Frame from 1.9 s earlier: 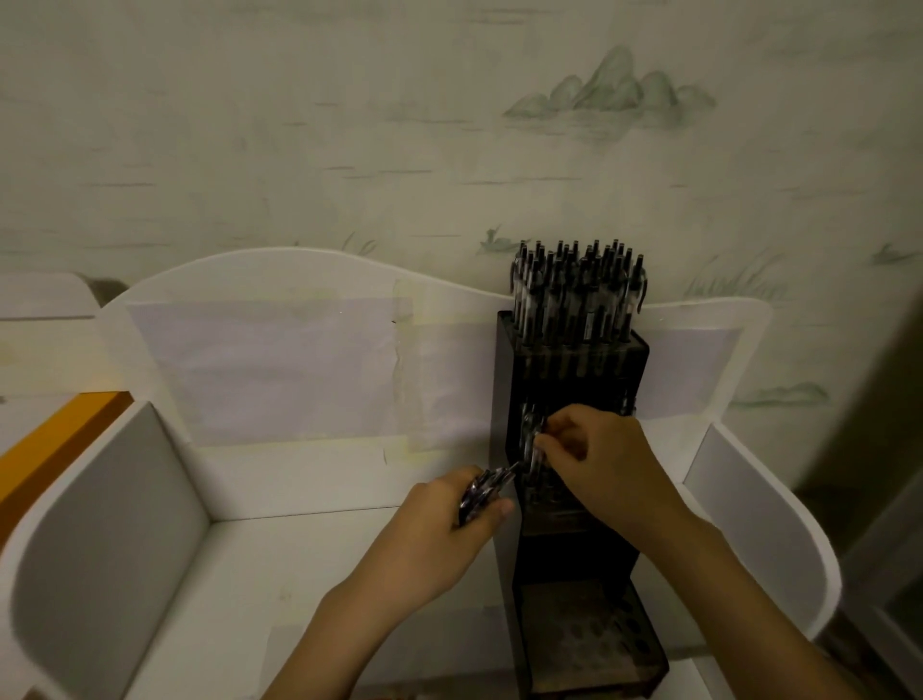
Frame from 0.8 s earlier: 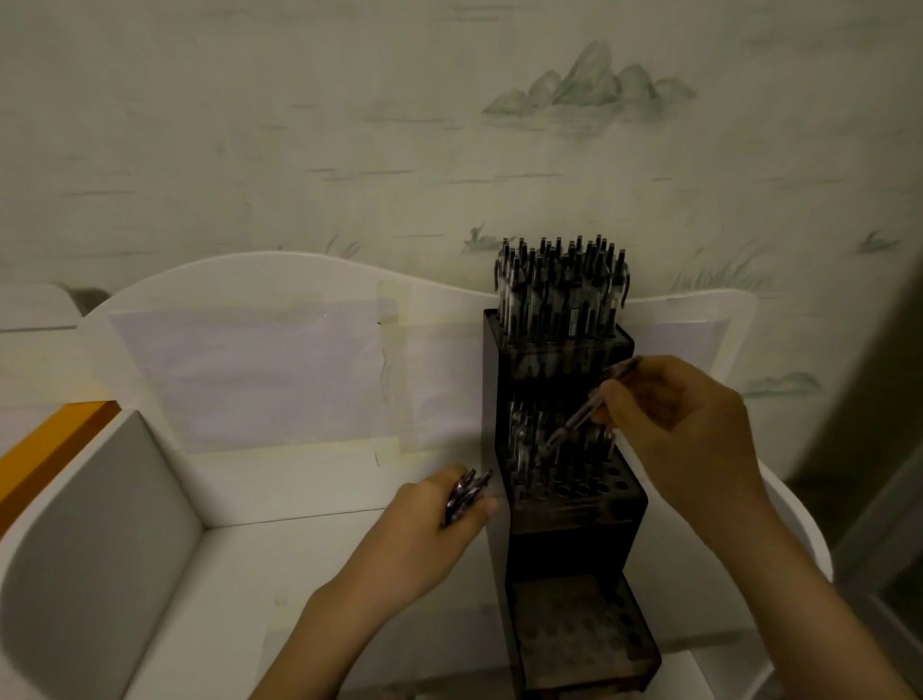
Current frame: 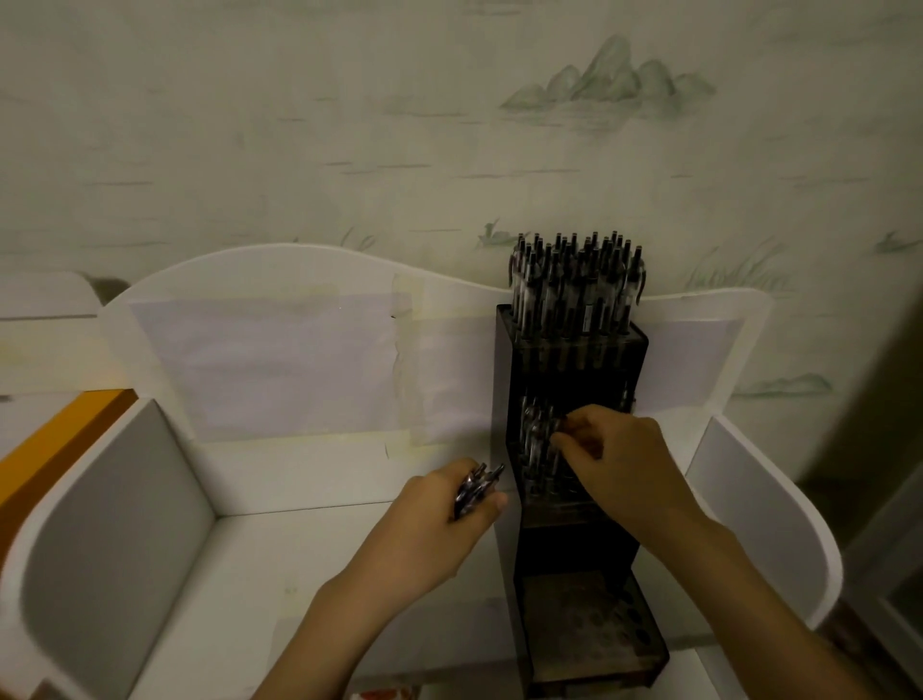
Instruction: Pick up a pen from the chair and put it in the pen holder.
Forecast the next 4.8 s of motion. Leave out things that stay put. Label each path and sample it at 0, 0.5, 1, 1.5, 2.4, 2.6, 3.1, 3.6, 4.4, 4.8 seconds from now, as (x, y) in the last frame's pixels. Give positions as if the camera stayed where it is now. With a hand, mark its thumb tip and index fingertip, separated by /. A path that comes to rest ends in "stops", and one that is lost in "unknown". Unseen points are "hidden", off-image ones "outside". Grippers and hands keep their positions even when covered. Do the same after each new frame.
bunch of black gel pens: (475, 488) (490, 495) (495, 494) (490, 489) (512, 492) hidden hidden hidden hidden hidden
black gel pen: hidden (509, 487) (579, 441) (599, 423) hidden hidden hidden hidden hidden hidden
black gel pen: hidden hidden hidden hidden hidden (531, 494) (613, 416) (615, 420) (602, 447) (608, 450)
left hand: (507, 488)/(487, 504) (523, 498)/(508, 509) (531, 495)/(522, 505) (526, 490)/(519, 495) (547, 501)/(537, 486) (553, 516)/(550, 494) (524, 486)/(513, 464) (519, 468)/(505, 412) (542, 478)/(523, 421) (561, 496)/(537, 434)
right hand: (553, 432)/(554, 422) (523, 496)/(528, 481) (620, 416)/(614, 417) (605, 398)/(610, 387) (540, 486)/(548, 458) (526, 508)/(527, 484) (641, 396)/(646, 389) (618, 395)/(624, 378) (591, 427)/(597, 418) (604, 426)/(599, 415)

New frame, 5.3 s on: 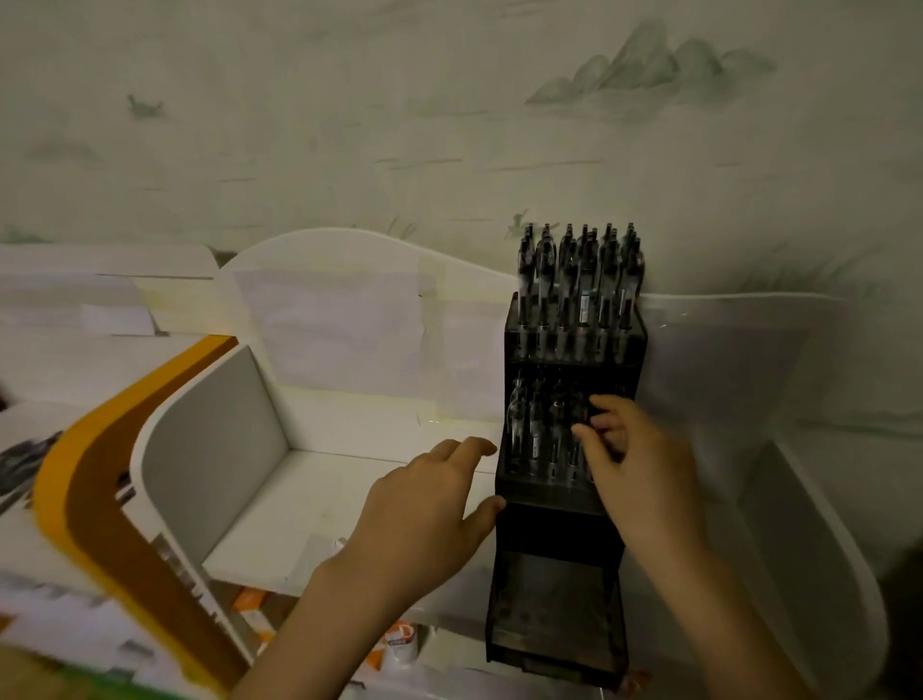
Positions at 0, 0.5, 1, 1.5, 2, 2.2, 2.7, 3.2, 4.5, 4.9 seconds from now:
bunch of black gel pens: hidden hidden hidden hidden hidden hidden (82, 462) (119, 449) (103, 409) (20, 357)
left hand: (510, 481)/(502, 420) (330, 502)/(312, 427) outside outside outside outside (93, 449)/(108, 436) (119, 462)/(122, 442) (86, 426)/(95, 412) (14, 372)/(26, 360)
right hand: (577, 429)/(590, 400) (340, 527)/(365, 447) outside outside outside outside/(13, 411) (58, 458)/(94, 434) (82, 452)/(112, 431) (56, 432)/(83, 408) (1, 401)/(34, 371)

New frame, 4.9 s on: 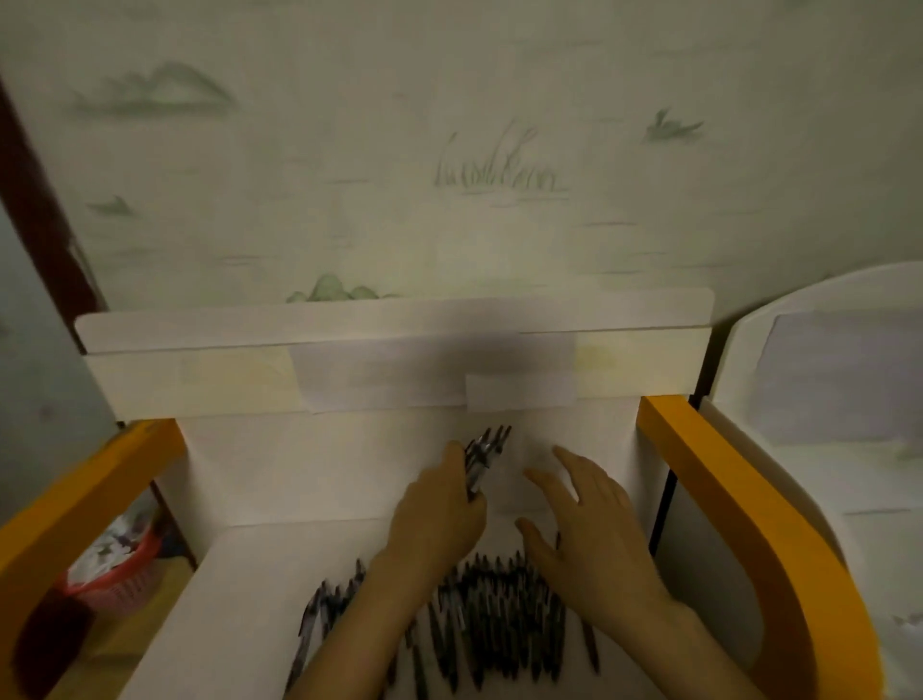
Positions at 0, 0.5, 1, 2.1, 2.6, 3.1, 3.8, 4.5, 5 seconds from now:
bunch of black gel pens: (480, 456) (711, 358) outside outside outside outside outside outside outside
left hand: (479, 481)/(469, 460) (704, 386)/(697, 373) outside outside outside outside outside outside outside
right hand: (521, 526)/(531, 474) (814, 442)/(843, 373) outside outside outside outside outside outside outside

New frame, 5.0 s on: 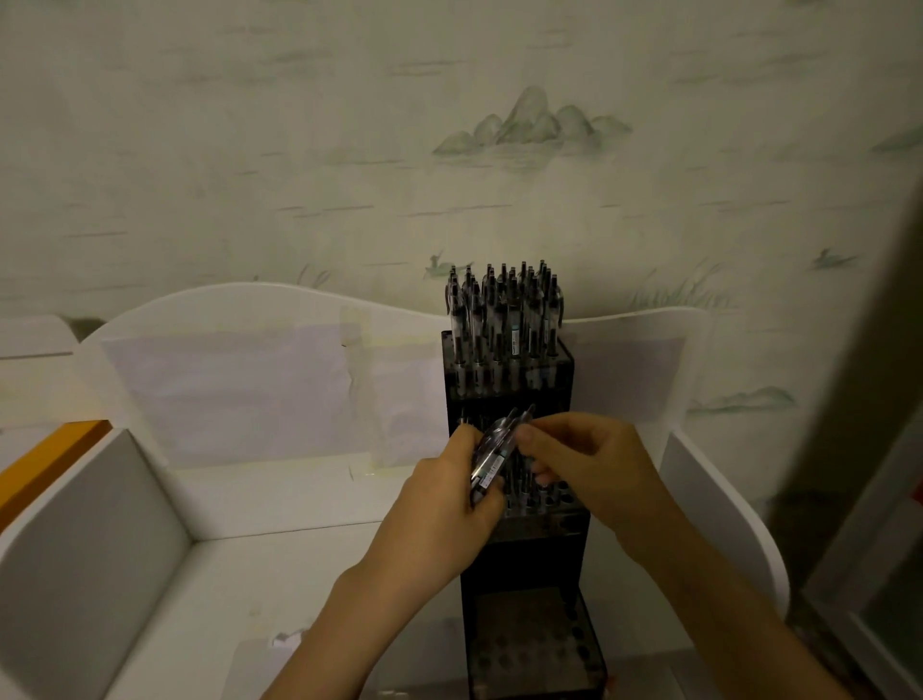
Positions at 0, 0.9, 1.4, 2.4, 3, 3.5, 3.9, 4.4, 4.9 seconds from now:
bunch of black gel pens: (492, 456) (490, 449) (491, 445) (469, 464) (427, 458) (426, 459) (434, 456) (445, 465) (432, 478)
black gel pen: (509, 437) (571, 434) (563, 465) hidden hidden hidden hidden hidden hidden
black gel pen: hidden hidden hidden (480, 450) (483, 450) (469, 473) (465, 488) (465, 503) (465, 503)
black gel pen: hidden hidden hidden hidden hidden hidden hidden (460, 453) (482, 435)
left hand: (497, 480)/(496, 459) (499, 470)/(493, 452) (501, 463)/(495, 447) (480, 481)/(477, 468) (435, 475)/(427, 468) (434, 472)/(427, 468) (443, 473)/(436, 466) (456, 475)/(457, 470) (448, 480)/(450, 480)
right hand: (521, 435)/(518, 429) (580, 416)/(572, 397) (566, 441)/(563, 430) (471, 453)/(473, 457) (491, 425)/(492, 416) (468, 458)/(472, 449) (461, 465)/(465, 456) (458, 463)/(445, 458) (509, 408)/(502, 405)

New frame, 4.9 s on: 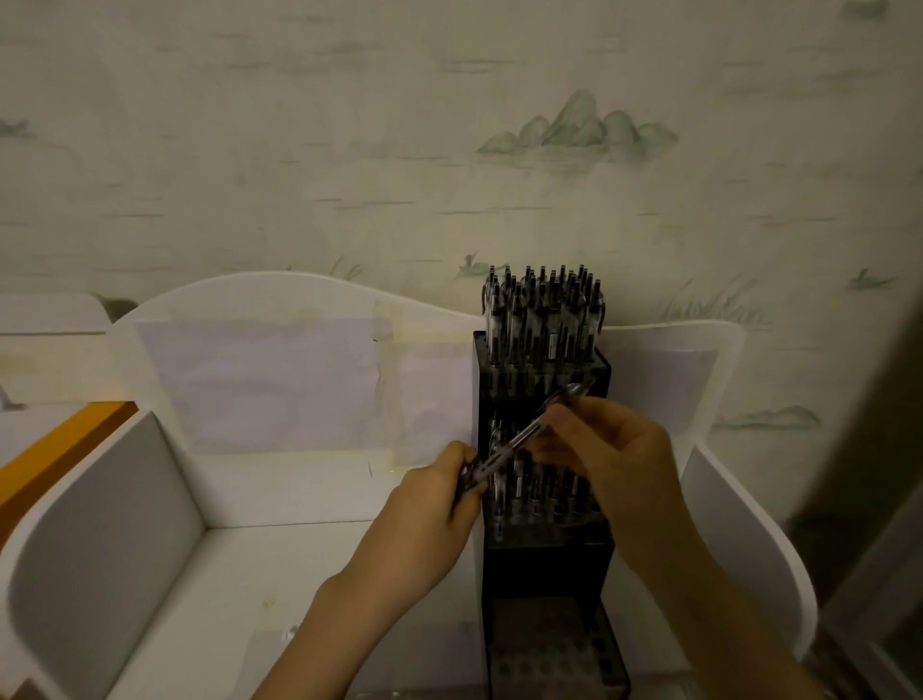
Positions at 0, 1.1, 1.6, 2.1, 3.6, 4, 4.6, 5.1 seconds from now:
bunch of black gel pens: (467, 478) (476, 465) (485, 479) (495, 481) (482, 479) hidden hidden hidden
black gel pen: (522, 437) (519, 494) hidden hidden (522, 497) stops
black gel pen: hidden hidden (497, 466) (507, 464) (539, 493) stops
black gel pen: hidden hidden hidden hidden hidden (495, 494) (541, 453) (579, 464)
left hand: (483, 481)/(486, 480) (491, 465)/(493, 465) (513, 479)/(509, 465) (505, 489)/(517, 469) (499, 478)/(495, 478) (505, 500)/(492, 491) (506, 497)/(492, 473) (501, 512)/(493, 444)
right hand: (553, 411)/(544, 408) (512, 481)/(518, 465) (502, 477)/(502, 468) (506, 477)/(500, 476) (538, 474)/(540, 457) (495, 505)/(502, 483) (579, 435)/(572, 419) (586, 438)/(582, 421)

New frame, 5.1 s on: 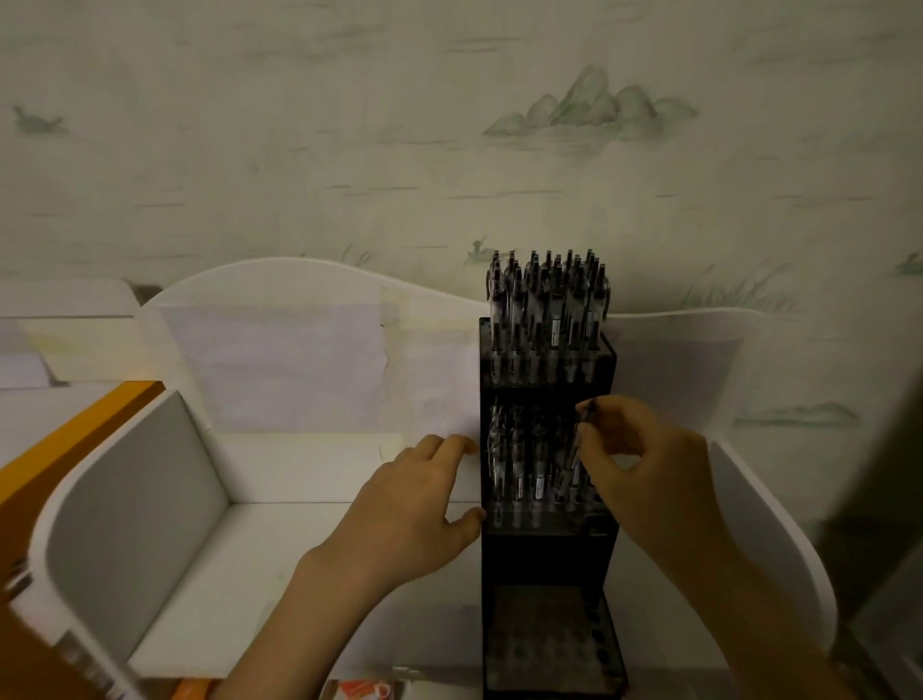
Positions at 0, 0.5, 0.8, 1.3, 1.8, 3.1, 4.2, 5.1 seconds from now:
black gel pen: (573, 452) (562, 469) (562, 474) (570, 474) hidden hidden hidden hidden
left hand: (493, 497)/(488, 430) (500, 496)/(488, 426) (509, 494)/(493, 424) (517, 498)/(493, 424) (397, 594)/(357, 505) outside outside outside
right hand: (582, 426)/(577, 408) (562, 449)/(558, 430) (561, 462)/(572, 446) (563, 479)/(578, 436) (416, 619)/(424, 528) outside outside outside

